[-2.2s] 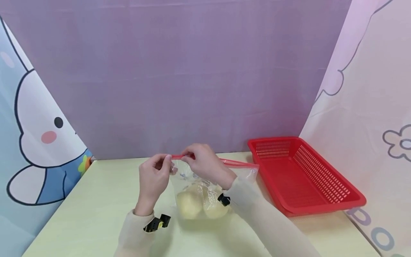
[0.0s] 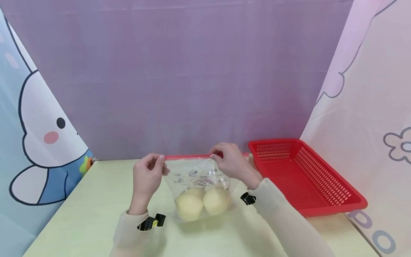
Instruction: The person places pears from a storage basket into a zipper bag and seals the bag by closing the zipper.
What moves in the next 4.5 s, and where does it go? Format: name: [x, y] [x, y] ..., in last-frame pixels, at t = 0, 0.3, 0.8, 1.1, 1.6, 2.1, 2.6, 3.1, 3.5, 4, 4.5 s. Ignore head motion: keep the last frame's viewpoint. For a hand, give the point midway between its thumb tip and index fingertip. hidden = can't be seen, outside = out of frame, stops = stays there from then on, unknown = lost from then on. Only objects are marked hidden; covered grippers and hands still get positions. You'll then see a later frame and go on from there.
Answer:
clear zipper bag of pears with red seal: [204, 188] [203, 187] [203, 187] [203, 187] [203, 187] [204, 187] [204, 182] [206, 157] [207, 167] [207, 173] [208, 185]
left hand: [164, 159] [162, 158] [162, 158] [161, 158] [161, 158] [161, 158] [163, 152] [171, 134] [171, 151] [180, 177] [189, 210]
right hand: [208, 158] [215, 155] [221, 154] [226, 154] [230, 154] [238, 154] [238, 149] [237, 134] [236, 149] [232, 178] [228, 210]

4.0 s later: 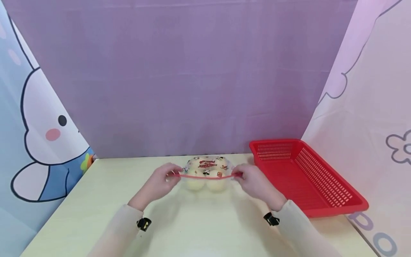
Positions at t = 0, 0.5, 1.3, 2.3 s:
clear zipper bag of pears with red seal: [207, 172] [207, 185] stops
left hand: [180, 176] [188, 209] [193, 210] [185, 171]
right hand: [231, 178] [227, 210] [227, 207] [230, 172]

